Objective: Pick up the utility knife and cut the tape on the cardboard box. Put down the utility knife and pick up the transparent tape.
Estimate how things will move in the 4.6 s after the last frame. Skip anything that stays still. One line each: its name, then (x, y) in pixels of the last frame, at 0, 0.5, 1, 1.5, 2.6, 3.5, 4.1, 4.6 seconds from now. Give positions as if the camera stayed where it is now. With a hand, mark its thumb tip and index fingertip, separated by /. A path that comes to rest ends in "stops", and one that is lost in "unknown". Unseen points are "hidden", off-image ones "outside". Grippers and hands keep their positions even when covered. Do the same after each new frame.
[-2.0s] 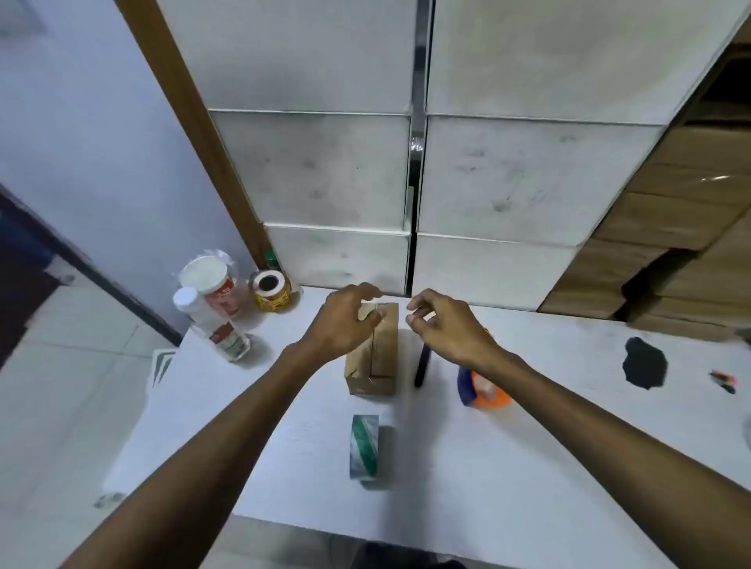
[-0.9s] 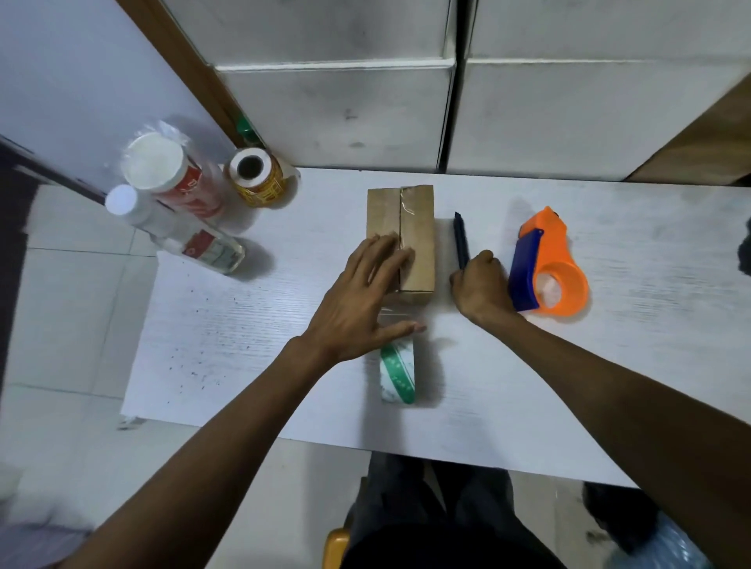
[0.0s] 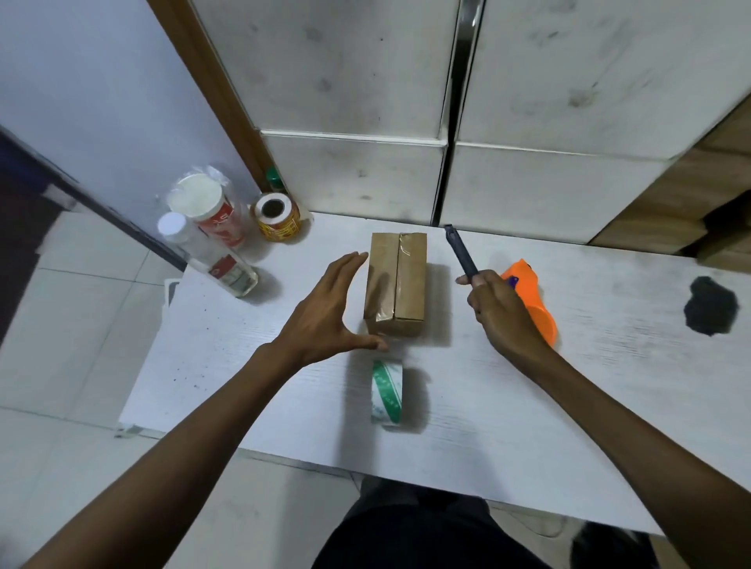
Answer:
black utility knife: (466, 262) (448, 314) (436, 332) (421, 348) (483, 361) (470, 365) (476, 368) (476, 368)
transparent tape roll with green and white core: (387, 392) (387, 392) (387, 392) (387, 392) (387, 392) (387, 392) (388, 394) (385, 410)
left hand: (388, 345)/(364, 253) (389, 371)/(372, 272) (390, 394)/(385, 293) (388, 401)/(385, 295) (386, 407)/(386, 297) (385, 328)/(384, 275) (389, 336)/(398, 285) (386, 323)/(397, 283)
right hand: (479, 277)/(460, 283) (459, 321)/(467, 344) (448, 343)/(463, 353) (424, 356)/(424, 348) (484, 369)/(493, 371) (461, 375)/(481, 373) (384, 392)/(399, 417) (380, 411)/(385, 428)

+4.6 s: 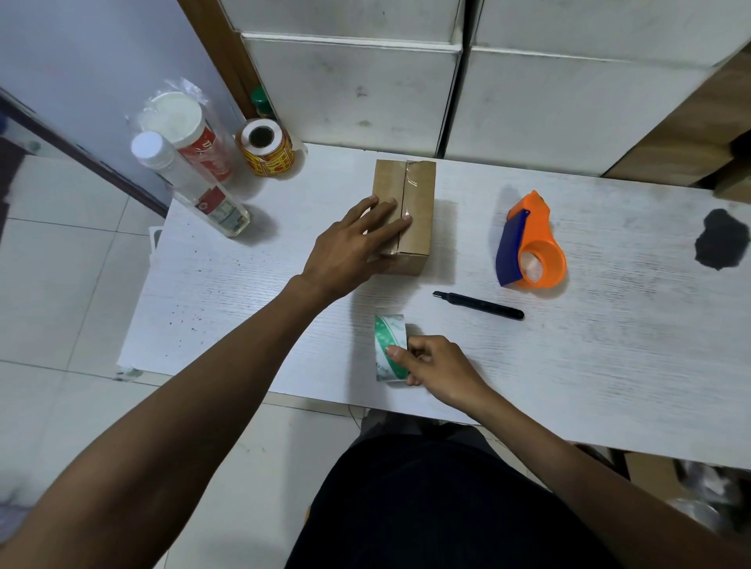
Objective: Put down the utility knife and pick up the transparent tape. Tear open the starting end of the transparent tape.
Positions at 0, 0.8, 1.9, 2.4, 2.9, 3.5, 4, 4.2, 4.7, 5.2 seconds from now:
transparent tape roll with green and white core: (391, 347) (391, 350) (390, 349) (392, 334) (402, 325) (411, 340) (413, 350) (413, 343) (419, 353) (418, 352)
left hand: (391, 259)/(402, 216) (400, 251)/(402, 219) (376, 312)/(386, 313) (362, 298)/(379, 299) (397, 295)/(400, 290) (400, 321)/(411, 291) (400, 336)/(403, 314) (404, 349)/(404, 345) (424, 374)/(419, 370) (417, 377)/(411, 373)
right hand: (387, 347)/(392, 364) (387, 350)/(392, 365) (388, 355)/(392, 367) (392, 338)/(409, 359) (400, 338)/(410, 342) (413, 324)/(410, 316) (422, 336)/(421, 332) (424, 347)/(426, 344) (441, 375)/(440, 371) (434, 377)/(435, 374)

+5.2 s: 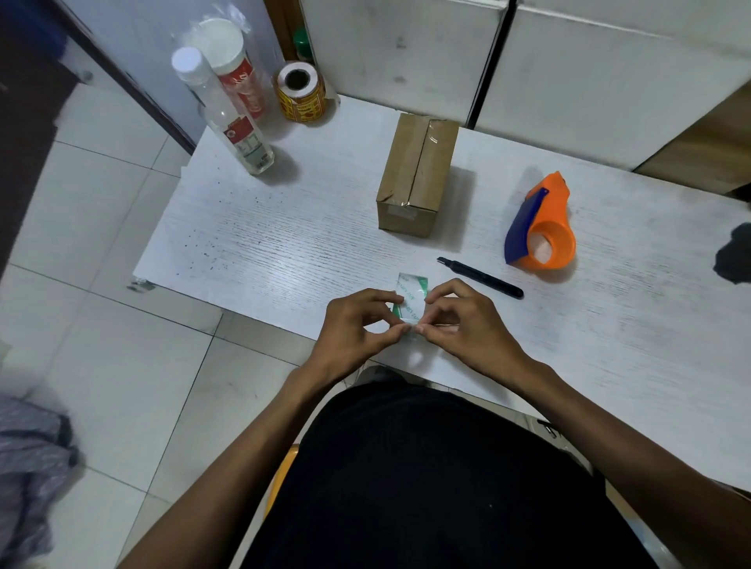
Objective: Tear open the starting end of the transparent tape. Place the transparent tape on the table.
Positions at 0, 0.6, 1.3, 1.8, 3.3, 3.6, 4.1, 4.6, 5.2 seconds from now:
transparent tape roll with green and white core: (410, 302) (412, 300) (411, 301) (411, 301) (412, 295) (412, 294) (442, 261) (493, 245) (639, 220)
left hand: (405, 326)/(400, 322) (403, 323)/(398, 318) (411, 320)/(404, 298) (409, 301)/(407, 298) (407, 280)/(409, 263) (411, 280)/(408, 257) (440, 286)/(446, 247) (484, 285)/(508, 249) (450, 291)/(454, 268)
right hand: (421, 330)/(422, 327) (422, 328)/(422, 325) (419, 319)/(441, 312) (414, 308)/(419, 307) (420, 282)/(420, 300) (421, 286)/(421, 295) (451, 263)/(451, 273) (512, 256)/(506, 267) (645, 250)/(639, 249)

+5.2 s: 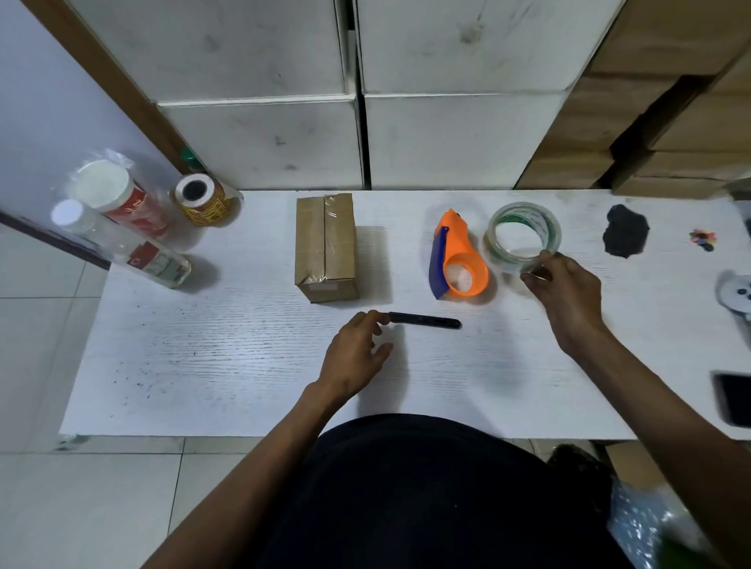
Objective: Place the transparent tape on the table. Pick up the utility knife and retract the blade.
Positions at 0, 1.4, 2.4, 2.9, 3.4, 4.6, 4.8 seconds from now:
black utility knife: (422, 320) (407, 314) (410, 269) (396, 263) (397, 268) (398, 257) (392, 250)
transparent tape roll with green and white core: (523, 237) (534, 268) stops
left hand: (391, 344)/(388, 322) (358, 354)/(366, 351) (358, 335)/(362, 332) (349, 338)/(354, 334) (345, 343)/(350, 336) (397, 286)/(399, 291) (391, 280)/(393, 285)
right hand: (537, 261)/(532, 262) (423, 343)/(422, 320) (421, 264)/(411, 270) (405, 263)/(389, 271) (406, 280)/(391, 275) (397, 270)/(401, 237) (390, 247)/(399, 235)

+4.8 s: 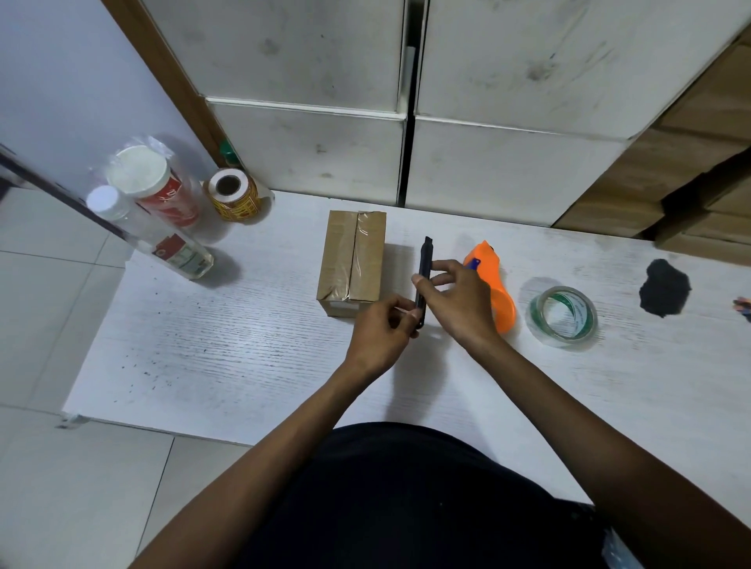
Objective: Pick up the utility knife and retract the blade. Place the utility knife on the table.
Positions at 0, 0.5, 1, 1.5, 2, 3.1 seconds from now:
left hand: (416, 310)/(417, 315) (407, 294)/(404, 308) (370, 301)/(365, 260) stops
right hand: (419, 276)/(429, 264) (421, 272)/(430, 270) (416, 281)/(429, 284) (411, 282)/(427, 278) (429, 267)/(441, 259) (457, 325)/(498, 286)

